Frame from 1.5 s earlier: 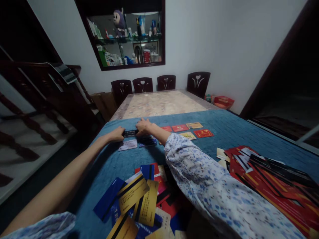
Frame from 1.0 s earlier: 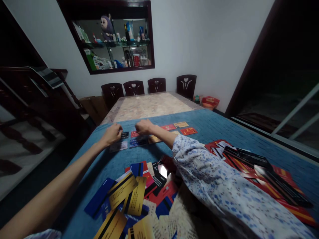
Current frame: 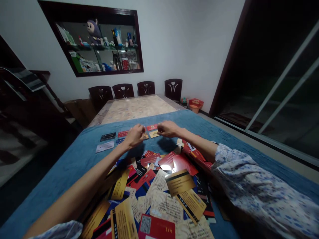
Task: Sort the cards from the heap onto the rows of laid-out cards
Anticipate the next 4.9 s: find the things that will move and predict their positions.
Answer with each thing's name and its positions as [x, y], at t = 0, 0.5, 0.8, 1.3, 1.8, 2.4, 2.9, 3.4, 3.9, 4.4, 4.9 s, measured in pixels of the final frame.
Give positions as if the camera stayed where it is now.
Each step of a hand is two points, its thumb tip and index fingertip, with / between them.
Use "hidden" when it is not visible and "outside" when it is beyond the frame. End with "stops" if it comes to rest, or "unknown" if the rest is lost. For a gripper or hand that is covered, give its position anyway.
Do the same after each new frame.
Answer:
pale lavender card: hidden hidden [204, 137] [204, 137] [204, 137] [210, 132] [208, 132] [209, 131] [210, 128] stops
left hand: [143, 132]/[145, 134] [162, 134]/[165, 136] [172, 136]/[175, 138] [186, 139]/[191, 140] [189, 140]/[195, 140] [184, 139]/[196, 133] [187, 136]/[187, 137] [185, 133]/[187, 135] [186, 129]/[188, 131] [183, 132]/[187, 126] [183, 131]/[187, 125]
right hand: [158, 133]/[160, 133] [180, 130]/[181, 131] [192, 132]/[192, 133] [200, 134]/[198, 136] [201, 134]/[197, 135] [196, 135]/[192, 134] [195, 136]/[193, 135] [198, 134]/[193, 133] [200, 131]/[196, 131] [201, 132]/[196, 127] [201, 133]/[196, 126]

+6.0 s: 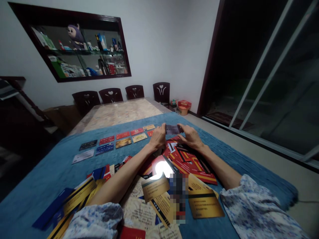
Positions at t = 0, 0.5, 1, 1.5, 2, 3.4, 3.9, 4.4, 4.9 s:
pale lavender card: [172, 129] [167, 132] [163, 136] [155, 141] [147, 145] [111, 154] [102, 154] [92, 155] [86, 157]
left hand: [162, 136]/[166, 126] [157, 138]/[162, 130] [153, 142]/[156, 135] [146, 148]/[148, 141] [139, 153]/[141, 145] [101, 163]/[105, 155] [92, 163]/[96, 155] [82, 164]/[87, 155] [76, 165]/[82, 157]
right hand: [179, 134]/[177, 125] [175, 136]/[172, 127] [169, 140]/[167, 132] [162, 145]/[159, 137] [156, 149]/[152, 141] [121, 157]/[118, 149] [111, 158]/[111, 152] [103, 157]/[103, 151] [95, 158]/[97, 153]

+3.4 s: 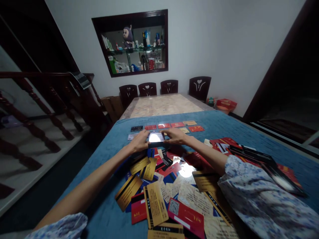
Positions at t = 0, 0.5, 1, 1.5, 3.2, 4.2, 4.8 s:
pale lavender card: [156, 137] [147, 136] [139, 134] [134, 135] stops
left hand: [148, 143]/[151, 137] [141, 142]/[143, 135] [133, 140]/[136, 134] [129, 140]/[132, 135] unknown
right hand: [165, 142]/[162, 135] [156, 141]/[155, 136] [148, 139]/[147, 134] [142, 138]/[143, 134] [142, 139]/[141, 135] [162, 134]/[160, 134] [158, 144]/[155, 143]

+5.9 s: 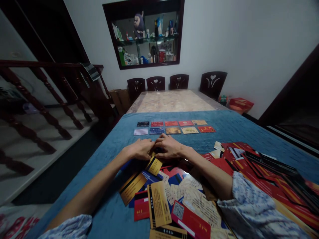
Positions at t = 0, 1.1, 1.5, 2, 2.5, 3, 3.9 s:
gold card with black stripe: [152, 153] [155, 148] [154, 140] [156, 140] [159, 135] [158, 134] [160, 138]
left hand: [153, 157]/[153, 153] [151, 148]/[153, 151] [148, 140]/[153, 141] [148, 139]/[153, 139] [152, 139]/[155, 138] [153, 138]/[154, 137] [152, 141]/[157, 136]
right hand: [156, 157]/[153, 152] [159, 149]/[157, 146] [162, 141]/[161, 142] [163, 143]/[162, 141] [163, 138]/[161, 139] [165, 134]/[161, 132] [169, 137]/[166, 132]

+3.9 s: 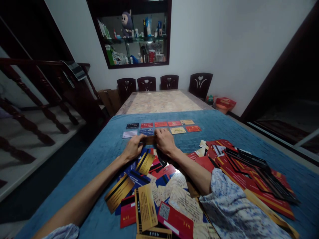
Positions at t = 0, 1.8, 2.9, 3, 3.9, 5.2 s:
gold card with black stripe: [150, 140] [161, 127] [161, 131] [161, 131] [160, 131] [160, 129]
left hand: [141, 143]/[147, 138] [157, 133]/[158, 126] [156, 135]/[157, 132] [156, 135]/[157, 132] [155, 136]/[157, 133] [178, 139]/[185, 136]
right hand: [158, 139]/[155, 134] [169, 131]/[166, 125] [168, 134]/[165, 132] [168, 134]/[164, 132] [168, 134]/[164, 132] [195, 136]/[191, 137]

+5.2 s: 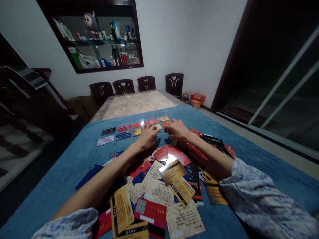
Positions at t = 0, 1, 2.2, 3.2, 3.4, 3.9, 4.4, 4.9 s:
black card with white lettering: hidden [204, 136] [206, 132] [201, 126] [200, 126] [197, 125] [193, 127] [188, 130]
left hand: [154, 137]/[161, 133] [194, 139]/[198, 136] [197, 131]/[201, 133] [191, 130]/[195, 122] [191, 130]/[194, 122] [186, 128]/[190, 121] [186, 132]/[187, 123] [180, 135]/[184, 126]
right hand: [168, 131]/[165, 133] [210, 132]/[204, 131] unknown

